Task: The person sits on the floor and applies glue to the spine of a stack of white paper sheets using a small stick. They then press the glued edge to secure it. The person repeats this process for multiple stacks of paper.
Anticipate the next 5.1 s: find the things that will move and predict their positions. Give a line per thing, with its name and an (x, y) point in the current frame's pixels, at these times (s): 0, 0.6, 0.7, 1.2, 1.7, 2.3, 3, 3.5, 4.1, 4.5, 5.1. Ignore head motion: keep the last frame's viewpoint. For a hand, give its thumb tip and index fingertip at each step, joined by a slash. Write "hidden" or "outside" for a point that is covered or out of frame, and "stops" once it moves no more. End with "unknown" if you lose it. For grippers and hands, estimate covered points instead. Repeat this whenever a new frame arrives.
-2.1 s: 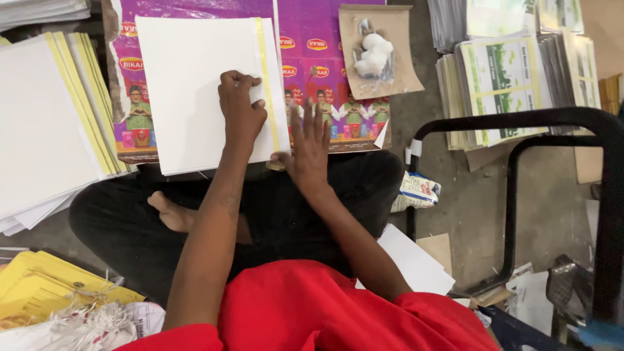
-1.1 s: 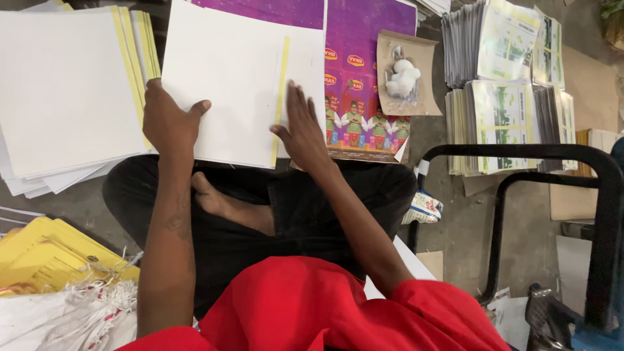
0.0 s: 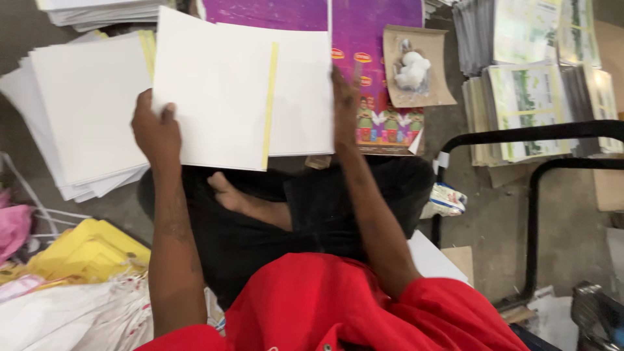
white paper sheet with yellow strip: (213, 95) (85, 112) stops
left hand: (170, 107)/(153, 93) (34, 117)/outside (91, 103)/(53, 78) (309, 135)/(309, 113) (300, 164)/(304, 149) (306, 99)/(312, 88) (299, 103)/(306, 88) (299, 101)/(305, 88) (299, 99)/(305, 89) (326, 106)/(301, 93) (316, 109)/(301, 92)
right hand: (351, 87)/(358, 66) (373, 144)/(388, 120) (380, 141)/(399, 120) (433, 107)/(436, 71) (433, 82)/(428, 77) (358, 107)/(356, 97) (336, 68)/(321, 56) (346, 158)/(323, 151) (339, 124)/(320, 111) (361, 160)/(346, 152) (353, 149)/(364, 125)

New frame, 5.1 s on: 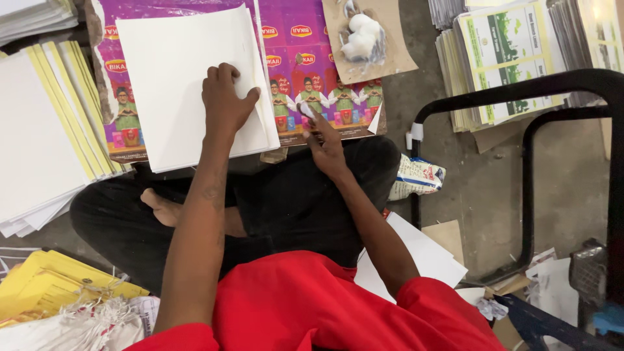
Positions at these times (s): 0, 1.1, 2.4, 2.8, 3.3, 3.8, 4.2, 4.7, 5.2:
white paper sheet with yellow strip: (195, 88) (200, 92) (199, 88) (200, 89) (192, 91) (156, 96) (42, 129) (34, 124) (34, 124)
left hand: (257, 94)/(235, 78) (252, 100)/(234, 79) (238, 98)/(238, 70) (231, 101)/(231, 68) (199, 89)/(160, 64) (133, 117)/(76, 110) (10, 164)/outside (188, 94)/(183, 75) (235, 93)/(236, 73)
right hand: (304, 131)/(308, 103) (250, 54)/(278, 2) (267, 130)/(269, 82) (246, 41)/(238, 0) (277, 104)/(281, 68) (289, 159)/(308, 125) (294, 161)/(303, 128) (304, 107)/(306, 80) (258, 20)/(249, 7)

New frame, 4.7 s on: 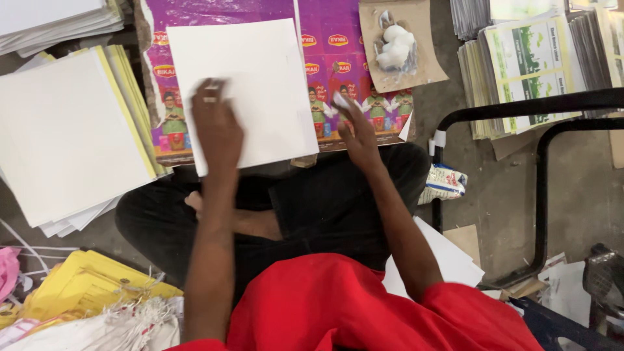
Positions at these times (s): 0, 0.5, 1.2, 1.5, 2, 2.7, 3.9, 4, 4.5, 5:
white paper sheet with yellow strip: (243, 96) (243, 96) (243, 96) (243, 96) (243, 96) (245, 101) (233, 95) (235, 92) (231, 92) (230, 93)
left hand: (226, 106)/(223, 88) (270, 106)/(274, 87) (265, 107)/(271, 87) (270, 100)/(273, 88) (267, 101)/(274, 88) (304, 100)/(267, 83) (285, 103)/(276, 104) (287, 103)/(272, 94) (285, 106)/(271, 89) (281, 105)/(271, 89)
right hand: (337, 123)/(340, 96) (293, 37)/(285, 24) (313, 124)/(293, 112) (319, 180)/(301, 164) (301, 102)/(289, 78) (328, 166)/(331, 137) (332, 152)/(343, 118) (326, 139)/(347, 97) (280, 74)/(311, 15) (279, 64)/outside

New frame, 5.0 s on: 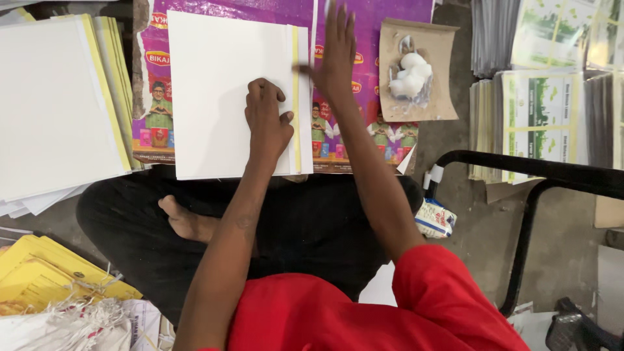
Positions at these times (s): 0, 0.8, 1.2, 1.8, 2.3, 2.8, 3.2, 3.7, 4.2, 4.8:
white paper sheet with yellow strip: (236, 98) (240, 98) (240, 92) (204, 103) (67, 93) (43, 105) stops
white paper sheet with yellow strip: hidden hidden hidden (265, 170) (265, 170) (265, 170) (265, 170) (265, 170) (265, 170) (281, 143)
left hand: (290, 117)/(282, 99) (274, 109)/(279, 91) (275, 110)/(280, 90) (195, 126)/(126, 104) (46, 127)/outside (267, 112)/(272, 94) (272, 115)/(278, 97) (270, 115)/(280, 94) (286, 106)/(282, 96) (301, 112)/(275, 96)
right hand: (295, 68)/(334, 5) (301, 141)/(305, 105) (303, 39)/outside (345, 197)/(376, 172) (335, 197)/(360, 166) (336, 133)/(345, 102) (308, 52)/(303, 24) (312, 100)/(299, 76) (309, 204)/(300, 168) (333, 172)/(351, 144)

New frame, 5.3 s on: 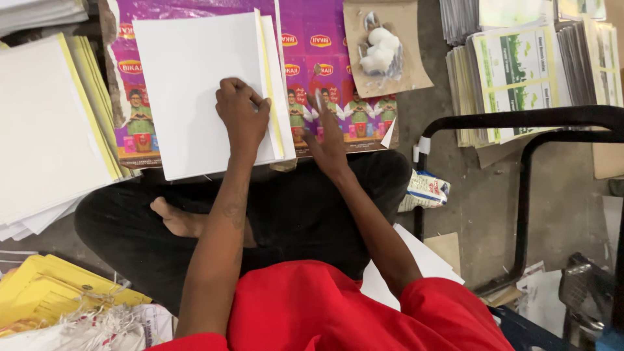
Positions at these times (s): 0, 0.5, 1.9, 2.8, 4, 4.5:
white paper sheet with yellow strip: (210, 95) (206, 84) (208, 109) (120, 119) (19, 116) (19, 116)
left hand: (269, 105)/(258, 108) (269, 109)/(253, 94) (195, 120)/(134, 108) (71, 149)/(48, 143) (97, 212)/(70, 199) (164, 162)/(157, 139)
right hand: (298, 133)/(321, 92) (265, 64)/(305, 5) (301, 157)/(327, 135) (301, 170)/(328, 146) (410, 57)/(391, 36) (401, 83)/(396, 67)

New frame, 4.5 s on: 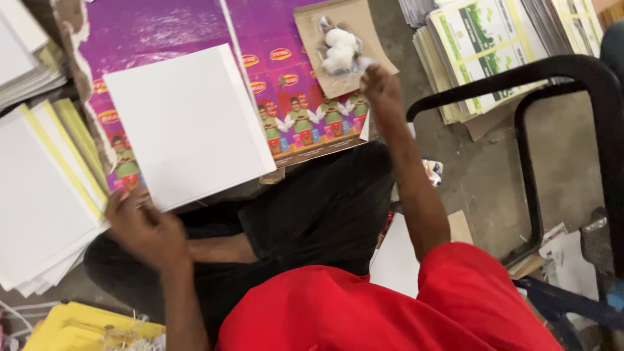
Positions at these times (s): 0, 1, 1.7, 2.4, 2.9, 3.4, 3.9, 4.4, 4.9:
white paper sheet with yellow strip: (191, 127) (191, 127) (191, 127) (188, 129) (183, 129) (185, 129) (185, 128) (179, 130) (178, 131)
left hand: (150, 207)/(138, 188) (219, 130)/(221, 112) (216, 127)/(219, 112) (258, 123)/(226, 115) (254, 122)/(224, 116) (247, 120)/(224, 115) (242, 121)/(225, 116) (235, 121)/(217, 120) (242, 119)/(228, 127)
right hand: (367, 84)/(359, 70) (247, 60)/(227, 55) (298, 164)/(259, 166) (302, 161)/(290, 143) (262, 130)/(276, 91) (254, 141)/(274, 104) (253, 134)/(276, 94) (257, 135)/(284, 98) (247, 138)/(267, 99)

